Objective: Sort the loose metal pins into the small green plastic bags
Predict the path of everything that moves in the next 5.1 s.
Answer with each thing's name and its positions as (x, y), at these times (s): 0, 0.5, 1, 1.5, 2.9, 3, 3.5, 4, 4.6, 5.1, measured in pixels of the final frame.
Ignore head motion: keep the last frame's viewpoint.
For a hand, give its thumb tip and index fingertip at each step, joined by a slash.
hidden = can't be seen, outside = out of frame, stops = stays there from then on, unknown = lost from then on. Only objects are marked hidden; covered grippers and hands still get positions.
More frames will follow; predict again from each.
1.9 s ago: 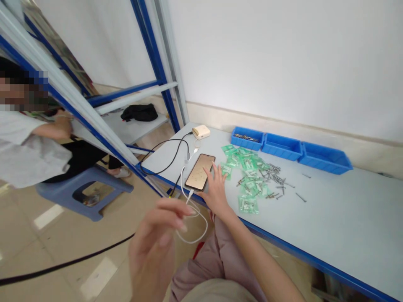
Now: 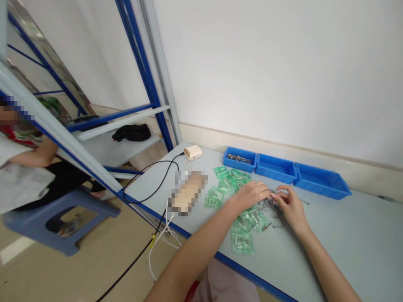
thin metal pin: (273, 192) (270, 190) (272, 192) (270, 192) (263, 152) hidden hidden hidden hidden hidden
left hand: (270, 197)/(267, 196) (266, 192)/(263, 192) (268, 192)/(266, 191) (269, 192)/(266, 190) (256, 174)/(253, 182) (259, 177)/(255, 184) (271, 188)/(263, 189) (269, 187)/(264, 190) (264, 184)/(260, 189) (272, 192)/(274, 189)
right hand: (273, 194)/(278, 191) (272, 192)/(273, 191) (275, 192)/(271, 194) (276, 191)/(271, 192) (262, 152)/(265, 151) (266, 162)/(269, 161) (263, 200)/(265, 199) (268, 197)/(268, 195) (257, 206)/(257, 208) (275, 192)/(271, 189)

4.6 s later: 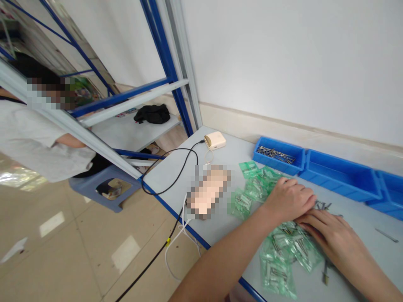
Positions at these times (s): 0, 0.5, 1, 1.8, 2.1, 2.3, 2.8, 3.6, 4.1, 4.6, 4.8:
left hand: (317, 198)/(305, 200) (333, 214)/(334, 208) (337, 204)/(328, 204) (337, 209)/(325, 207) (339, 211)/(326, 206) (335, 207)/(328, 206) (335, 208)/(326, 208) (336, 210)/(329, 205) unknown
right hand: (303, 227)/(297, 224) (346, 220)/(335, 213) (343, 214)/(340, 210) (339, 213)/(335, 210) (345, 217)/(340, 215) (342, 217)/(337, 209) (341, 222)/(336, 207) unknown

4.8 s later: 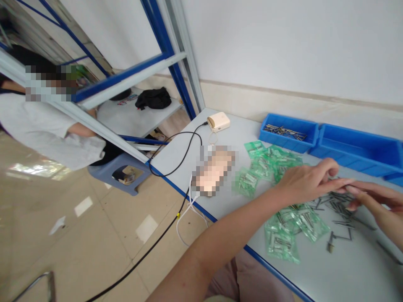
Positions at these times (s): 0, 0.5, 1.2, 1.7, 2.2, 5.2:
thin metal pin: (346, 188) (348, 188) (345, 185) (327, 181) (311, 125) hidden
left hand: (349, 183)/(338, 180) (344, 180)/(339, 179) (345, 184)/(334, 187) (292, 194)/(281, 211) (186, 198)/(197, 204) unknown
right hand: (347, 190)/(341, 185) (353, 191)/(348, 178) (346, 191)/(343, 184) (330, 186)/(336, 206) (315, 129)/(316, 122) (329, 197)/(319, 195)

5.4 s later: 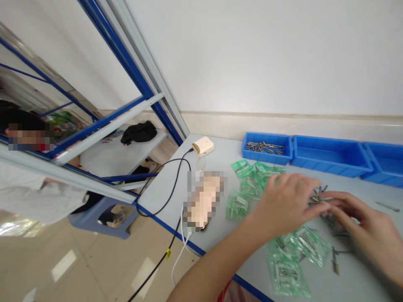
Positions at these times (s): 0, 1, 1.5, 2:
left hand: (320, 201)/(316, 184) (323, 197)/(314, 193) (328, 199)/(318, 198) (330, 200)/(316, 198)

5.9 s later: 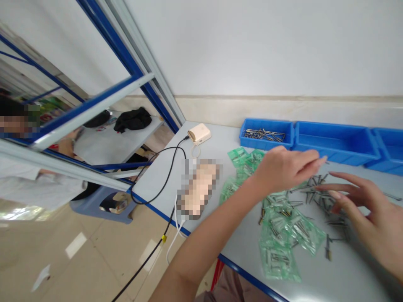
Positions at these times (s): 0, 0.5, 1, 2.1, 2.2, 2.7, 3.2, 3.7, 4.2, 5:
metal pin with thick brass end: (328, 248) (328, 248) (328, 248) (328, 248) (328, 248) (328, 248) (328, 248) (313, 243) (300, 245) (300, 245)
left hand: (326, 161)/(310, 165) (231, 170)/(224, 151) (214, 187)/(209, 166) (201, 180)/(203, 170) (201, 181)/(203, 170) (201, 180)/(203, 170) (199, 180)/(201, 168) (274, 209)/(275, 197) (336, 223)/(330, 211) (316, 196)/(306, 196)
right hand: (331, 192)/(328, 177) (324, 203)/(316, 190) (326, 201)/(320, 191) (316, 205)/(305, 199) (311, 214)/(305, 206) (311, 222)/(310, 223) (328, 227)/(315, 214) (329, 236)/(325, 240) (339, 205)/(332, 208) (323, 196)/(313, 194)

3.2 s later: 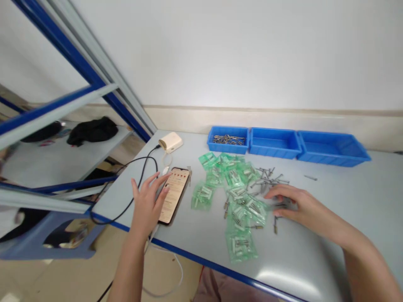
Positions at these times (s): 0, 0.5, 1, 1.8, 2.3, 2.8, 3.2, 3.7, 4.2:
metal pin with thick brass end: (276, 225) (266, 226) (257, 230) stops
thin metal pin: hidden hidden outside outside outside (307, 281) (299, 209) (286, 202) (286, 195)
left hand: (168, 188)/(172, 176) (234, 203)/(236, 193) (279, 206)/(277, 198) (265, 187)/(260, 189) (262, 184)/(256, 190) (259, 182)/(255, 188) (256, 179)/(254, 189) (260, 181)/(256, 192) (258, 180)/(259, 184)
right hand: (274, 210)/(267, 202) (278, 218)/(275, 222) (281, 192)/(278, 195) (269, 186)/(265, 186) (295, 245)/(284, 227) (317, 275)/(293, 251) (287, 195)/(277, 193) (262, 186)/(256, 186) (266, 183)/(258, 181)

